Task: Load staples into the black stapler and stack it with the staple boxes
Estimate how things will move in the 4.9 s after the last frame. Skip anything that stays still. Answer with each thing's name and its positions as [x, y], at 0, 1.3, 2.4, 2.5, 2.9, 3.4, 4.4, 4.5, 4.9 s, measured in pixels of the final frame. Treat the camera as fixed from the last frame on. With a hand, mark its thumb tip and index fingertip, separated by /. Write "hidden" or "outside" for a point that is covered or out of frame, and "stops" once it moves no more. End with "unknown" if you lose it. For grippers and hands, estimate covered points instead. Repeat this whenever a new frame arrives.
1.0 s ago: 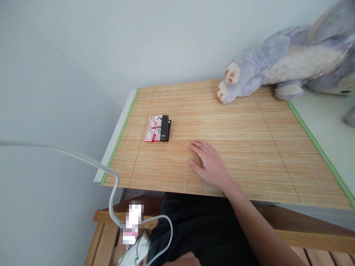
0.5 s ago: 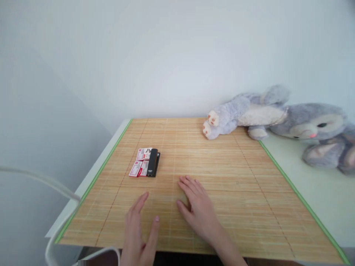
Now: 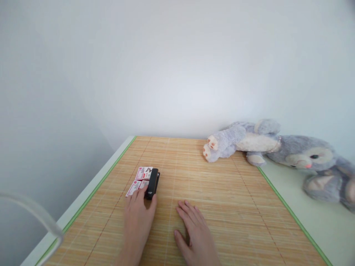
black stapler: [153, 183] [196, 184] [198, 185] [198, 185] [198, 185] [198, 185] [198, 185] [198, 185] [199, 188]
white staple box with red corner: [143, 185] [143, 185] [200, 217] [201, 216] [200, 214] [186, 214] [198, 214] [199, 213] [196, 214]
silver strip of staples: hidden hidden hidden hidden hidden hidden [197, 213] [198, 213] [192, 200]
left hand: [155, 195]/[149, 186] [180, 204]/[181, 186] [194, 225]/[197, 204] [190, 224]/[192, 208] [180, 220]/[183, 210] [179, 221]/[182, 210] [189, 221]/[189, 208] [184, 207]/[182, 197] [181, 197]/[182, 188]
right hand: [178, 234]/[175, 207] [214, 182]/[215, 177] [210, 213]/[209, 224] [210, 213]/[212, 226] [211, 211]/[214, 217] [194, 213]/[193, 215] [207, 223]/[202, 209] [204, 221]/[199, 205] [196, 203]/[192, 202]

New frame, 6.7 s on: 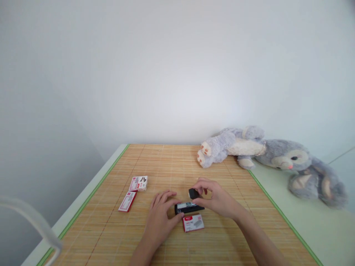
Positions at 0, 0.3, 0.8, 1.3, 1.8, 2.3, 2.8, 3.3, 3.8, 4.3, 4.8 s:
black stapler: [190, 204] [185, 207] [213, 207] [197, 211] stops
white staple box with red corner: [194, 223] [194, 223] [201, 224] [187, 217] [187, 218] hidden hidden hidden hidden hidden hidden
red-bordered staple box: [128, 201] [128, 201] [128, 201] [128, 201] [129, 204] [187, 214] [192, 217] [192, 221] [192, 221] [192, 221] hidden
red-bordered staple box: [134, 183] [134, 183] [134, 183] [134, 183] [134, 183] [134, 183] [134, 183] [133, 186] [188, 215] stops
small white box with black picture: [143, 183] [143, 183] [143, 183] [143, 183] [143, 183] [143, 183] [143, 183] [143, 183] [143, 183] [145, 183] [185, 195]
left hand: [181, 214]/[182, 205] [182, 214]/[182, 204] [191, 241]/[211, 222] [182, 230]/[187, 206] [134, 207]/[127, 197] [189, 227]/[180, 200] [187, 227]/[187, 198] [135, 192]/[135, 178] [186, 229]/[195, 203] [146, 179]/[145, 178] [185, 192]/[182, 190]
right hand: [195, 202]/[195, 198] [185, 213]/[185, 206] [207, 199]/[207, 198] [196, 203]/[195, 200] [202, 201]/[198, 197] [203, 202]/[198, 197] [200, 204]/[197, 199] [200, 204]/[197, 199] [201, 204]/[197, 199] [200, 212]/[200, 199] [192, 229]/[192, 201]

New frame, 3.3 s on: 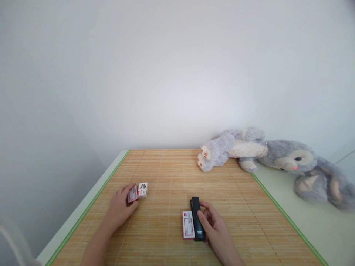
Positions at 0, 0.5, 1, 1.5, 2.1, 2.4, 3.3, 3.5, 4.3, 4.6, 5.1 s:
black stapler: [197, 218] [197, 218] [197, 219] [197, 218] [199, 217] [234, 211] [254, 208] stops
red-bordered staple box: [188, 225] [188, 225] [188, 225] hidden hidden hidden [245, 215] stops
red-bordered staple box: [133, 194] [188, 223] [188, 223] [188, 222] [188, 217] [223, 209] [249, 212] stops
small white box with black picture: [143, 190] [143, 190] [144, 190] [186, 201] [187, 202] [219, 197] [236, 194] stops
left hand: [134, 199]/[134, 185] [186, 238]/[195, 211] [145, 186]/[144, 184] [185, 198]/[182, 196] [189, 215]/[183, 201] [224, 210]/[214, 194] [243, 224]/[236, 196] [242, 224]/[235, 196] [189, 226]/[185, 204] [186, 224]/[180, 202] [185, 222]/[182, 201]
right hand: [201, 211]/[198, 205] [201, 212]/[198, 206] [200, 220]/[201, 205] [192, 239]/[192, 208] [199, 237]/[193, 206] [234, 229]/[225, 206] [256, 229]/[246, 210] [256, 229]/[246, 210] [209, 241]/[208, 219] [201, 224]/[204, 202] [201, 224]/[204, 202]

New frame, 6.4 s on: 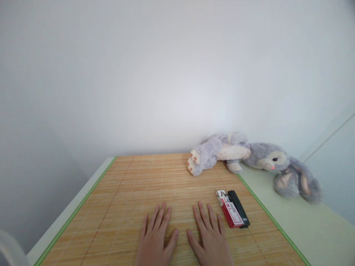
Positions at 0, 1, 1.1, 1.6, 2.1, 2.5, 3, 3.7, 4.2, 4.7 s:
black stapler: [239, 208] [237, 209] [228, 209] [183, 217] [201, 216] [200, 216] [200, 216] [179, 216] [191, 212] [191, 213]
white staple box with red corner: hidden hidden hidden [175, 242] [173, 229] [173, 229] [173, 228] [182, 259] [180, 259] [182, 253]
red-bordered staple box: [231, 219] hidden hidden hidden [155, 212] [151, 199] stops
red-bordered staple box: [234, 214] [233, 215] [223, 214] [172, 228] [150, 215] [139, 246] [138, 224] stops
small white box with black picture: [222, 197] [223, 197] [215, 195] [173, 206] [177, 190] stops
left hand: [173, 231]/[172, 209] [225, 205]/[216, 196] [217, 205]/[210, 196] [174, 221]/[168, 208] [154, 216]/[149, 200] [141, 243]/[143, 225] [172, 225]/[171, 216] [174, 254]/[175, 224] [172, 246]/[168, 219] outside/[176, 245]
right hand: [191, 231]/[194, 207] [242, 201]/[235, 193] [231, 204]/[226, 196] [182, 217]/[187, 202] [199, 217]/[203, 202] [199, 216]/[203, 203] [199, 217]/[203, 202] [180, 220]/[173, 213] [214, 205]/[211, 197] [200, 246]/[197, 254]

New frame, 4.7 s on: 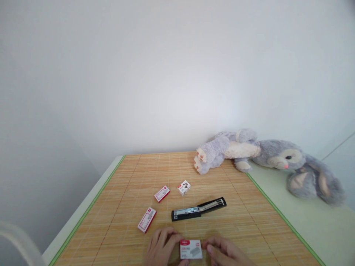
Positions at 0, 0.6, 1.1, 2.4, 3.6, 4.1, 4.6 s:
white staple box with red corner: [191, 250] [195, 238] [182, 239] [182, 239] [192, 236] [188, 236] [188, 231]
left hand: [186, 262]/[184, 241] [177, 253]/[177, 228] [179, 251]/[175, 217] [176, 251]/[176, 221] [175, 249]/[179, 236] [182, 248]/[184, 224] [187, 241]/[184, 216]
right hand: [208, 243]/[206, 252] [204, 225]/[211, 238] [182, 216]/[180, 214] [177, 213]/[176, 214] [203, 242]/[197, 230] [197, 247]/[192, 238] [221, 212]/[214, 196]

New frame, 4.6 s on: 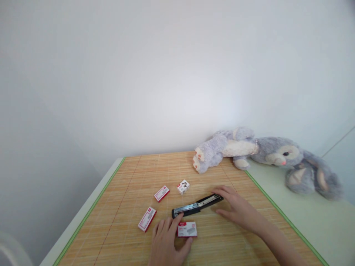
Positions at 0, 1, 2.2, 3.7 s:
black stapler: [198, 206] [191, 209] [200, 206] [173, 188]
white staple box with red corner: [187, 229] [175, 233] [155, 219] [158, 212]
red-bordered staple box: [147, 219] [147, 219] [147, 219] [154, 207]
small white box with black picture: [183, 187] [183, 187] [183, 187] [165, 197]
left hand: [186, 238]/[183, 214] [174, 236]/[171, 227] [186, 231]/[190, 211] [162, 210]/[157, 195]
right hand: [219, 209]/[212, 193] [190, 214]/[191, 208] [199, 206]/[197, 198] [171, 192]/[170, 180]

